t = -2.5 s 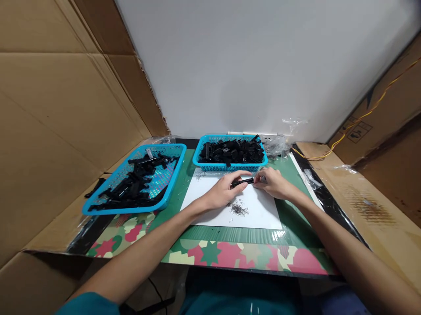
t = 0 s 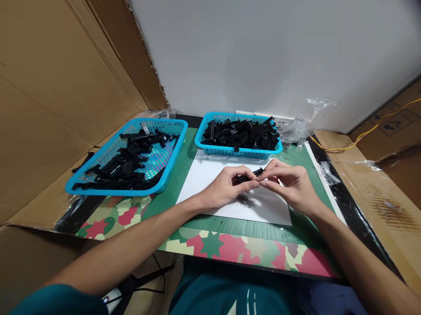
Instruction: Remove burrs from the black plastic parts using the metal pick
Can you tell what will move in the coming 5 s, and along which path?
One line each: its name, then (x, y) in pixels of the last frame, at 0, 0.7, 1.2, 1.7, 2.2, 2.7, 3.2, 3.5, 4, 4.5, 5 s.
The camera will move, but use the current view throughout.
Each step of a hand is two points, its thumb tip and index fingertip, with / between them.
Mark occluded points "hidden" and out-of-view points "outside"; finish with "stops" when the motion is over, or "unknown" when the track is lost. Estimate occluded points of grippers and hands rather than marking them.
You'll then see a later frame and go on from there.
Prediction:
black plastic part: (250, 176) (250, 169) (251, 184) (253, 182) (255, 181) (252, 184) (251, 183) (252, 183) (254, 183) (254, 182) (236, 162)
thin metal pick: hidden hidden hidden hidden hidden hidden (282, 178) (297, 173) (270, 172) (270, 169) (272, 182)
left hand: (263, 184)/(258, 186) (256, 180)/(256, 161) (260, 193)/(258, 188) (257, 190)/(258, 188) (255, 185)/(256, 187) (254, 190)/(254, 192) (255, 191)/(255, 192) (255, 191)/(255, 193) (255, 192)/(256, 194) (255, 188)/(255, 193) (247, 164)/(246, 167)
right hand: (260, 182)/(257, 181) (270, 170)/(273, 174) (262, 183)/(261, 186) (261, 182)/(262, 186) (261, 181)/(265, 186) (261, 182)/(262, 187) (287, 184)/(290, 188) (289, 176)/(294, 178) (260, 178)/(262, 184) (260, 179)/(261, 186) (271, 185)/(282, 192)

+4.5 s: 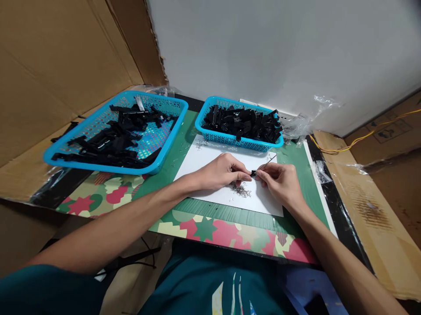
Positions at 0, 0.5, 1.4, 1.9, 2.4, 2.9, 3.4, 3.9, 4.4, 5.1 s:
black plastic part: (251, 173) (236, 151) (234, 158) (248, 159) (246, 158) (251, 160) (250, 167) (250, 158) (254, 153) (257, 159)
thin metal pick: (268, 162) (268, 175) (266, 182) (265, 186) stops
left hand: (252, 179)/(251, 184) (247, 154)/(245, 157) (247, 162)/(249, 165) (252, 169)/(252, 170) (251, 168)/(251, 168) (254, 169)/(253, 171) (252, 177)/(251, 179) (254, 167)/(251, 169) (249, 167)/(249, 157) (243, 166)/(250, 169)
right hand: (257, 171)/(258, 178) (267, 178)/(276, 186) (247, 178)/(247, 181) (253, 166)/(254, 168) (251, 168)/(252, 169) (256, 167)/(258, 158) (252, 177)/(254, 167) (255, 168)/(253, 171) (261, 170)/(258, 174) (260, 173)/(253, 177)

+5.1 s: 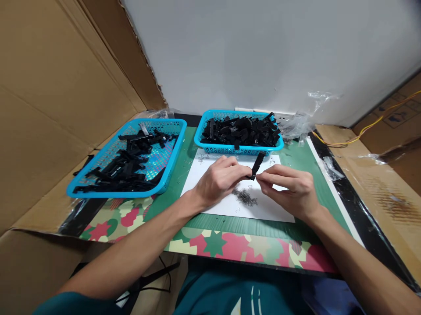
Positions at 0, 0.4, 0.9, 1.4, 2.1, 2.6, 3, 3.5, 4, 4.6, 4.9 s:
black plastic part: (257, 165) (258, 168) (258, 174) (253, 168) (252, 170) (245, 174) (245, 174) (244, 172) (248, 161) (211, 124) (212, 97)
thin metal pick: (271, 191) (271, 191) (271, 191) (271, 191) (265, 161) (255, 164) (254, 165) (254, 166) (269, 187) (269, 196) (269, 201)
left hand: (245, 174)/(251, 176) (243, 175)/(252, 177) (253, 182)/(253, 177) (248, 175)/(248, 173) (251, 178)/(246, 179) (251, 175)/(244, 180) (250, 174)/(245, 180) (246, 175)/(246, 177) (243, 171)/(242, 170) (229, 129)/(224, 126) (216, 103)/(215, 102)
right hand: (263, 180)/(256, 184) (260, 181)/(252, 184) (263, 177)/(255, 182) (267, 186)/(279, 189) (262, 172)/(261, 173) (251, 173)/(251, 177) (252, 172)/(252, 182) (254, 172)/(251, 177) (279, 193)/(283, 196) (255, 176)/(253, 179) (245, 181)/(243, 181)

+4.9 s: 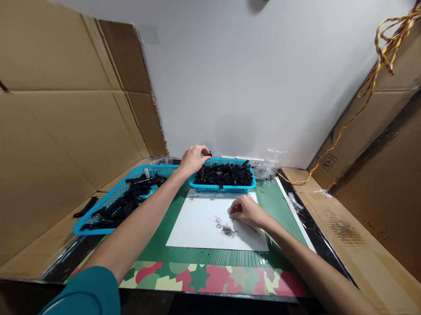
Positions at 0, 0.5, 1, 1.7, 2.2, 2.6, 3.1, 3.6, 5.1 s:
black plastic part: hidden hidden hidden (197, 183) (237, 202) (243, 211) (234, 206) (239, 207) (240, 213)
left hand: (211, 158)/(210, 156) (173, 166)/(174, 168) (157, 186)/(150, 189) (205, 173)/(201, 179) (240, 204)/(240, 201) (246, 213)/(245, 221) (244, 207)/(242, 215) (244, 215)/(246, 197) (244, 216)/(246, 217)
right hand: (232, 217)/(231, 217) (251, 212)/(255, 214) (257, 216)/(254, 221) (255, 210)/(255, 213) (249, 209)/(249, 210) (247, 215)/(245, 213) (243, 211)/(244, 213) (251, 204)/(254, 207) (251, 219)/(258, 225)

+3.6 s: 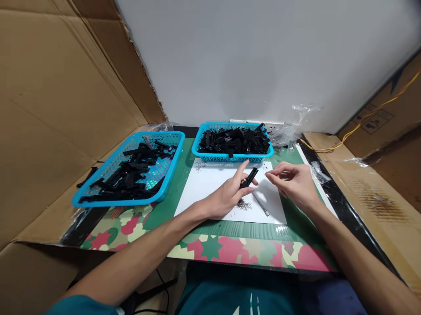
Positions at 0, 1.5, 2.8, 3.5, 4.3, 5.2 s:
black plastic part: (249, 179) (250, 184) (254, 188) stops
thin metal pick: (261, 204) (261, 204) (268, 174) (268, 176) (269, 175) (270, 172)
left hand: (256, 188)/(258, 167) (255, 188)/(257, 188) (256, 193)/(257, 194) (255, 194)/(258, 193) (257, 194)/(257, 199) (254, 191)/(255, 197)
right hand: (265, 175)/(268, 179) (263, 191)/(270, 197) (263, 179)/(269, 180) (265, 180)/(265, 184) (266, 181)/(264, 184) (264, 177)/(264, 182)

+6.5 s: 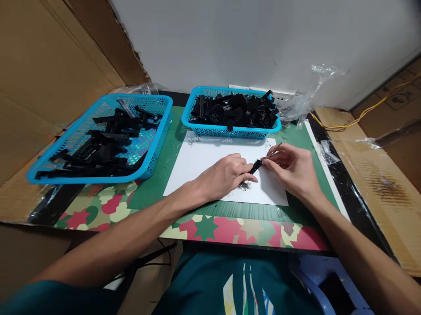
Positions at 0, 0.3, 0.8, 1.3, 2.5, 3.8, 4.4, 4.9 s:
black plastic part: (255, 166) (255, 166) (254, 164) (245, 151) (249, 144) (252, 144) stops
thin metal pick: (271, 152) (270, 150) (269, 151) (271, 147) (254, 164) (259, 165) (258, 162) (264, 165)
left hand: (258, 177)/(252, 180) (257, 175)/(252, 182) (253, 171)/(250, 181) (250, 154)/(250, 155) (251, 155)/(253, 160) (258, 154)/(253, 161) (256, 157)/(250, 160) (257, 164)/(250, 130)
right hand: (262, 161)/(267, 158) (263, 161)/(265, 160) (262, 160)/(262, 159) (266, 158)/(264, 155) (253, 165)/(255, 167) (259, 157)/(256, 159) (256, 159)/(253, 161) (264, 159)/(260, 163)

